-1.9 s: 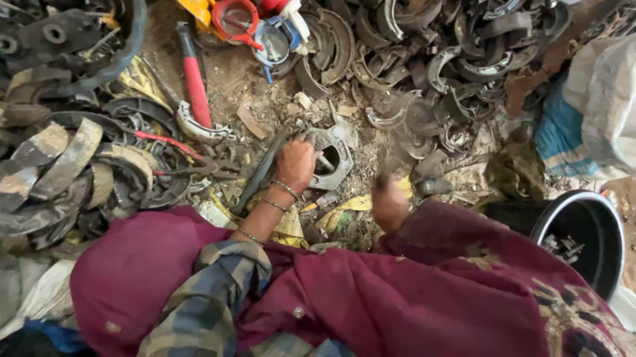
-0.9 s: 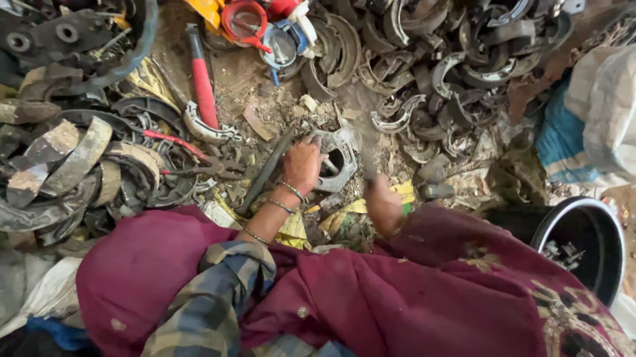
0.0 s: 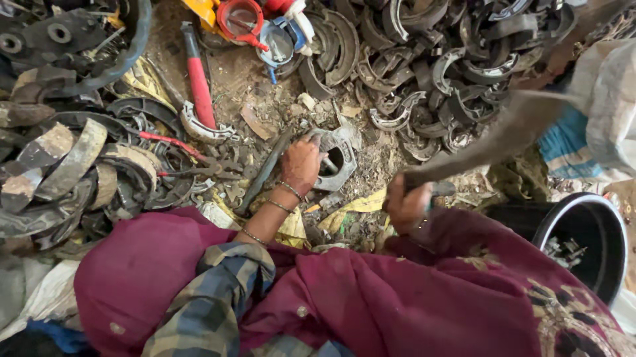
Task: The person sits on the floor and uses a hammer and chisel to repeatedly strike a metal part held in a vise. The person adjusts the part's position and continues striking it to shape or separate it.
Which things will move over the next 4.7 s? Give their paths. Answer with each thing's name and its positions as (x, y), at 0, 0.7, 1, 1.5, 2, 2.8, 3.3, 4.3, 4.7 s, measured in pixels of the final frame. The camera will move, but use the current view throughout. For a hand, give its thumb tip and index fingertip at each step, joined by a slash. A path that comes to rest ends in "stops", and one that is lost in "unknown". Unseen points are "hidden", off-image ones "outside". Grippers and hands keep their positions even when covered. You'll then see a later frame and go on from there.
curved machete blade: (487, 144) (356, 146) (365, 158) (373, 163) (360, 165) (458, 191) (468, 195) (420, 182) (397, 154)
curved metal brake shoe: (313, 141) (317, 139) (309, 138) (337, 165) (340, 176) (339, 165) (340, 167) (336, 165) (334, 159)
left hand: (326, 154)/(316, 142) (322, 152)/(318, 143) (327, 157)/(318, 137) (341, 176)/(334, 160) (343, 180)/(340, 171) (335, 169)/(334, 163) (336, 174)/(331, 165) (330, 169)/(328, 163) (327, 163)/(324, 158)
right hand: (391, 175)/(408, 169) (357, 196)/(368, 186) (364, 204)/(374, 201) (371, 216)/(379, 209) (373, 211)/(382, 201) (396, 211)/(414, 205) (397, 201)/(414, 200) (385, 207)/(401, 199) (386, 205)/(398, 199)

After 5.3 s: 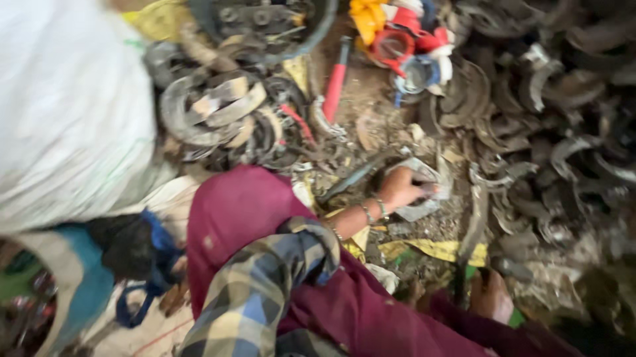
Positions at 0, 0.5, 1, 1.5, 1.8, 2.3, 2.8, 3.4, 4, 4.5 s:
curved machete blade: (476, 223) (477, 222) (477, 224) (488, 234) (499, 240) stops
curved metal brake shoe: (425, 180) (338, 62) (336, 126) (335, 120) (335, 117) (335, 111) stops
curved brake shoe with dark lining: hidden hidden hidden hidden hidden hidden hidden (632, 231) (608, 227) (498, 266)
left hand: (440, 190)/(436, 180) (359, 89)/(359, 93) (330, 91)/(324, 96) (379, 147)/(371, 150) (394, 188)/(391, 190) (402, 209)/(400, 212) (412, 197)/(419, 192) (432, 201)/(440, 193) (443, 204)/(452, 196) (470, 274)/(480, 238)
right hand: (475, 276)/(483, 270) (449, 274)/(457, 265) (439, 289)/(445, 273) (472, 303)/(482, 289) outside outside outside (605, 239)/(628, 218) (592, 246)/(618, 234) (510, 279)/(504, 258)

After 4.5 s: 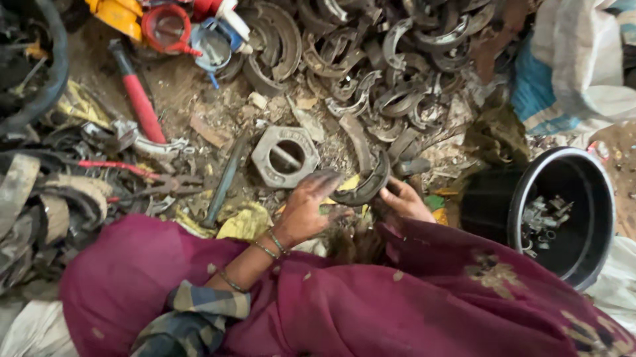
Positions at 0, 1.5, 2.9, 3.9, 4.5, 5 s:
small sledgehammer with wooden handle: (412, 167) (410, 168) (344, 151) (537, 139) (499, 134) (378, 148)
curved brake shoe with dark lining: (368, 188) (306, 162) stops
left hand: (350, 214)/(341, 175) (301, 188)/(294, 167) (298, 188)/(298, 189) (301, 191)/(298, 190) (306, 193)/(298, 179) (304, 191)/(296, 177)
right hand: (382, 192)/(371, 174) (409, 194)/(424, 182) (348, 185)/(359, 177) (434, 172)/(440, 157) (441, 175)/(438, 161) (378, 189)/(383, 175)

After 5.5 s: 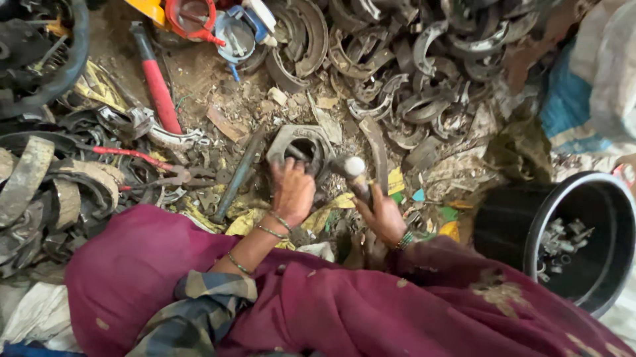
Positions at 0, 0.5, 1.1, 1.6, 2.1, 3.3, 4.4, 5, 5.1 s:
small sledgehammer with wooden handle: (348, 167) (495, 209) (587, 229) (443, 148) (363, 176) (384, 182) (510, 196) (411, 169) (513, 191)
curved brake shoe with dark lining: (322, 161) (327, 160) (329, 159) (330, 156) (329, 157) (330, 152) stops
left hand: (314, 186)/(310, 178) (323, 186)/(316, 170) (326, 186)/(319, 169) (317, 182)/(316, 165) (314, 181)/(322, 164) (314, 184)/(313, 180) (321, 182)/(320, 163) stops
right hand: (363, 200)/(371, 189) (391, 192)/(397, 176) (418, 197)/(421, 178) (424, 195)/(423, 179) (368, 211)/(376, 204) (369, 208)/(376, 198) (433, 214)/(438, 195) (401, 210)/(409, 195) (437, 215)/(448, 196)

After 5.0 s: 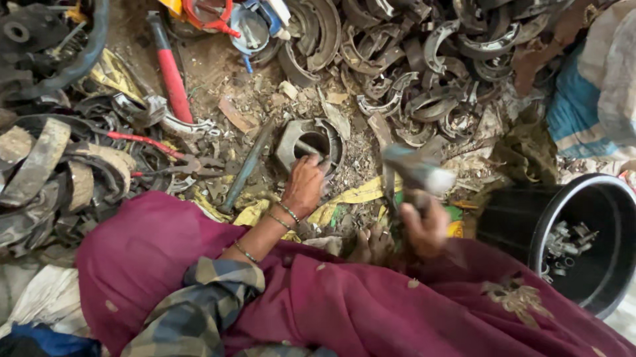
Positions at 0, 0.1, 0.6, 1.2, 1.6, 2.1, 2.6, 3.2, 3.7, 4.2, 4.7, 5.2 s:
small sledgehammer with wooden handle: (417, 169) (520, 193) (347, 183) (367, 183) (372, 181) (370, 182) (408, 159) (393, 149) (358, 157) (521, 215) (557, 174) (379, 161)
curved brake shoe with dark lining: (336, 147) (336, 145) (333, 145) (321, 154) (323, 167) (332, 161) stops
left hand: (320, 178)/(326, 165) (323, 174)/(327, 163) (319, 174)/(328, 158) (329, 153)/(325, 140) (323, 139)/(315, 135) (327, 189)/(316, 154) (319, 187)/(316, 176) (320, 185)/(321, 170) (318, 186)/(319, 177) (322, 187)/(322, 176) (325, 189)/(323, 173) (318, 186)/(319, 177)
right hand: (405, 209)/(414, 195) (443, 215)/(454, 196) (363, 220)/(375, 202) (370, 213)/(369, 205) (374, 211)/(373, 204) (372, 210)/(371, 205) (395, 208)/(403, 197) (386, 198)/(401, 180) (367, 192)/(380, 175) (410, 181)/(423, 164) (472, 194)/(502, 179) (376, 200)/(390, 184)

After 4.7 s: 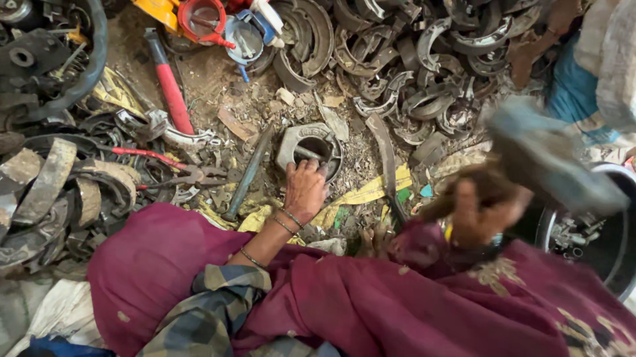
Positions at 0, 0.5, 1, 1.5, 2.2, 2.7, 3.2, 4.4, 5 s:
small sledgehammer with wooden handle: (555, 159) (379, 157) (376, 164) (545, 187) (548, 185) (372, 160) (577, 197) (411, 152) (371, 163)
curved brake shoe with dark lining: (335, 157) (335, 159) (337, 157) (336, 154) (334, 150) (329, 152) (335, 146) stops
left hand: (327, 187)/(324, 172) (320, 186)/(320, 176) (329, 189)/(326, 177) (331, 187)/(328, 167) (334, 181)/(328, 157) (324, 187)/(321, 180) (320, 181)/(323, 172) (324, 179)/(326, 172) (323, 179)/(329, 166)
right hand: (471, 184)/(501, 168) (378, 196)/(391, 179) (371, 199)/(388, 175) (429, 193)/(444, 175) (446, 198)/(462, 182) (374, 202)/(388, 181) (475, 192)/(500, 178) (402, 194)/(414, 183) (376, 204)/(388, 185)

